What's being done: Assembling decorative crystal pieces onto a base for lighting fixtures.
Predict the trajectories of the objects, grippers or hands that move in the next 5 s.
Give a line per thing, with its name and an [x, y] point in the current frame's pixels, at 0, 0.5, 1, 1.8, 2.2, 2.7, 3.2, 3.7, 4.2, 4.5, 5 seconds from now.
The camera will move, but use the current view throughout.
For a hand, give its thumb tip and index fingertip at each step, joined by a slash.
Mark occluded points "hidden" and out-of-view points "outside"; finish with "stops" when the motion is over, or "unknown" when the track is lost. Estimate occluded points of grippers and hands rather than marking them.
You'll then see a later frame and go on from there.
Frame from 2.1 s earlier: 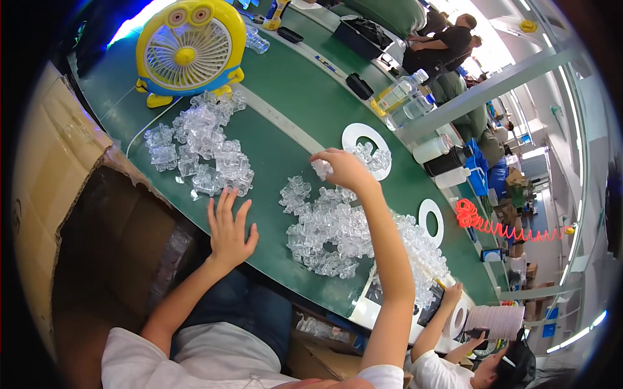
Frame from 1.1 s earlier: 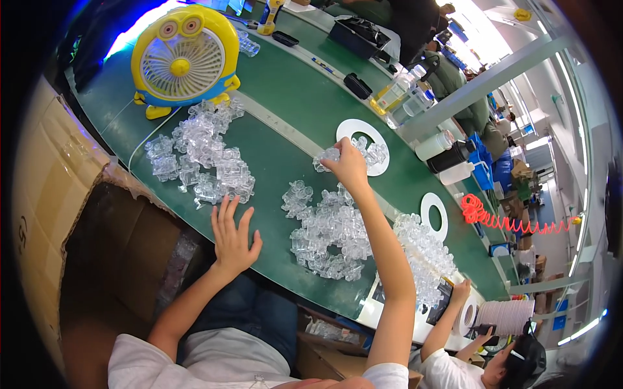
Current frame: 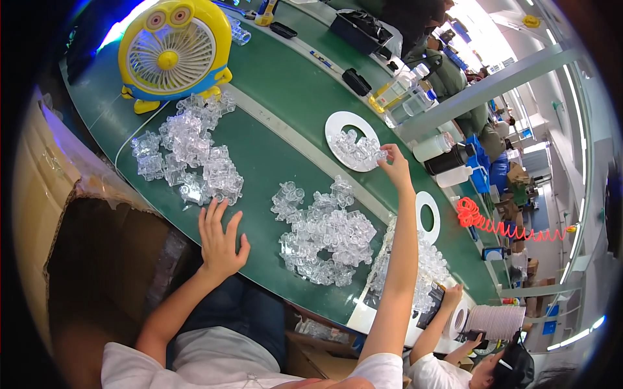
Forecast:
clear crystal block: [368, 153] [366, 149] [361, 143] [350, 129] stops
square clear crystal block: hidden hidden hidden [241, 175] [256, 227] [327, 125] [366, 118] [360, 116] [365, 116] stops
right hand: [377, 162]/[383, 148] [372, 159]/[379, 146] [335, 147]/[344, 129] [290, 186]/[290, 154] [282, 245]/[288, 206] [343, 162]/[346, 144] [367, 122]/[375, 121] [359, 123]/[368, 120] [382, 147]/[395, 140] [400, 227]/[415, 225] [401, 230]/[410, 217]

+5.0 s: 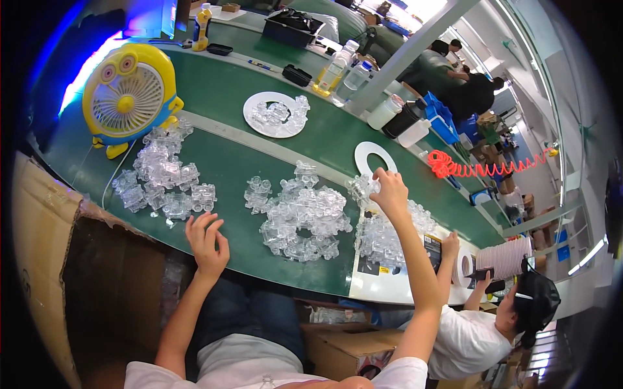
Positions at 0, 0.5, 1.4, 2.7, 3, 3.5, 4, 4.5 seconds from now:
long clear crystal piece: [364, 187] [347, 176] [396, 171] [384, 172] [380, 170] [378, 168] stops
right hand: [374, 196]/[378, 181] [364, 174]/[353, 161] [401, 171]/[406, 156] [389, 173]/[395, 158] [385, 172]/[391, 157] [382, 171]/[388, 156] [381, 164]/[387, 148] [382, 159]/[389, 150]

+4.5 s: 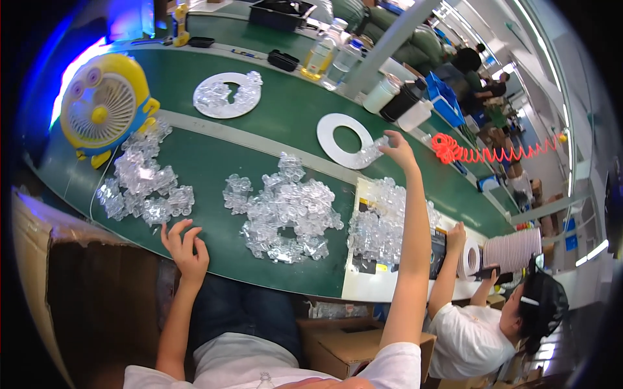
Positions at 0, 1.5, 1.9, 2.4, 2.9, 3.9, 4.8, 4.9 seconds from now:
long clear crystal piece: [372, 152] [346, 140] stops
clear crystal block: [290, 165] [365, 124] [362, 127] [356, 125] [348, 121] [325, 110] stops
clear crystal block: [160, 129] [160, 129] [160, 129] [160, 129] [160, 129] [203, 129] [320, 90] [329, 98]
left hand: [194, 237]/[197, 230] [196, 251]/[200, 241] [197, 252]/[201, 241] unknown
right hand: [378, 145]/[385, 134] [375, 134]/[372, 120] [374, 135]/[370, 122] [368, 135]/[364, 120] [290, 103]/[286, 88] [200, 135]/[208, 112] [325, 102]/[328, 86] [334, 107]/[338, 92]

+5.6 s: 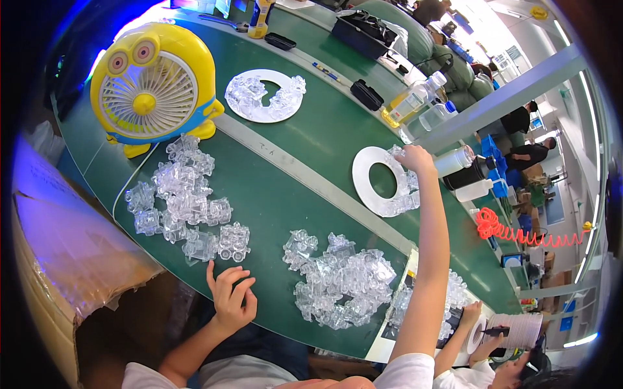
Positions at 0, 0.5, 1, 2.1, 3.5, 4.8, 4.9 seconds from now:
clear crystal block: [398, 154] [395, 151] [393, 147] [378, 140] stops
long clear crystal piece: hidden hidden hidden hidden hidden [371, 331] [352, 332]
right hand: [397, 160]/[404, 153] [392, 154]/[400, 152] [391, 153]/[395, 141] [432, 347]/[451, 336] outside [396, 337]/[384, 326] [381, 333]/[364, 323]

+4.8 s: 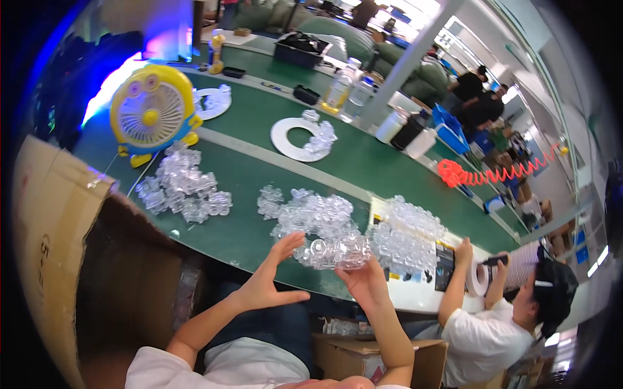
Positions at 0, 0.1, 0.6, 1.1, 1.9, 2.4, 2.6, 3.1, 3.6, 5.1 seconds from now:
long clear crystal piece: [339, 252] [323, 258] [337, 283] [324, 302] [388, 190] [379, 204] stops
left hand: [306, 298]/[299, 236] [306, 288]/[297, 230] [333, 299]/[341, 255] [329, 311]/[323, 237] [230, 260]/[208, 230] [231, 264]/[211, 237] [233, 253]/[226, 230] [240, 235]/[237, 214] [238, 236]/[235, 214] unknown
right hand: [366, 255]/[351, 248] [350, 254]/[333, 250] [359, 283]/[356, 276] [335, 310]/[316, 291] [392, 200]/[400, 190] [376, 212]/[387, 202] [390, 231]/[395, 223] [395, 278]/[397, 272] [392, 277]/[394, 271] [400, 274]/[401, 270]

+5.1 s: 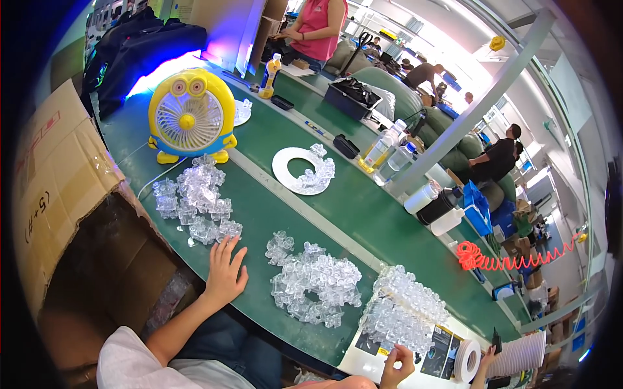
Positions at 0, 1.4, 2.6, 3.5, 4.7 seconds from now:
right hand: [393, 351]/[395, 347] [397, 351]/[400, 347] [393, 353]/[394, 349] [351, 356]/[365, 332] [352, 354]/[370, 330]

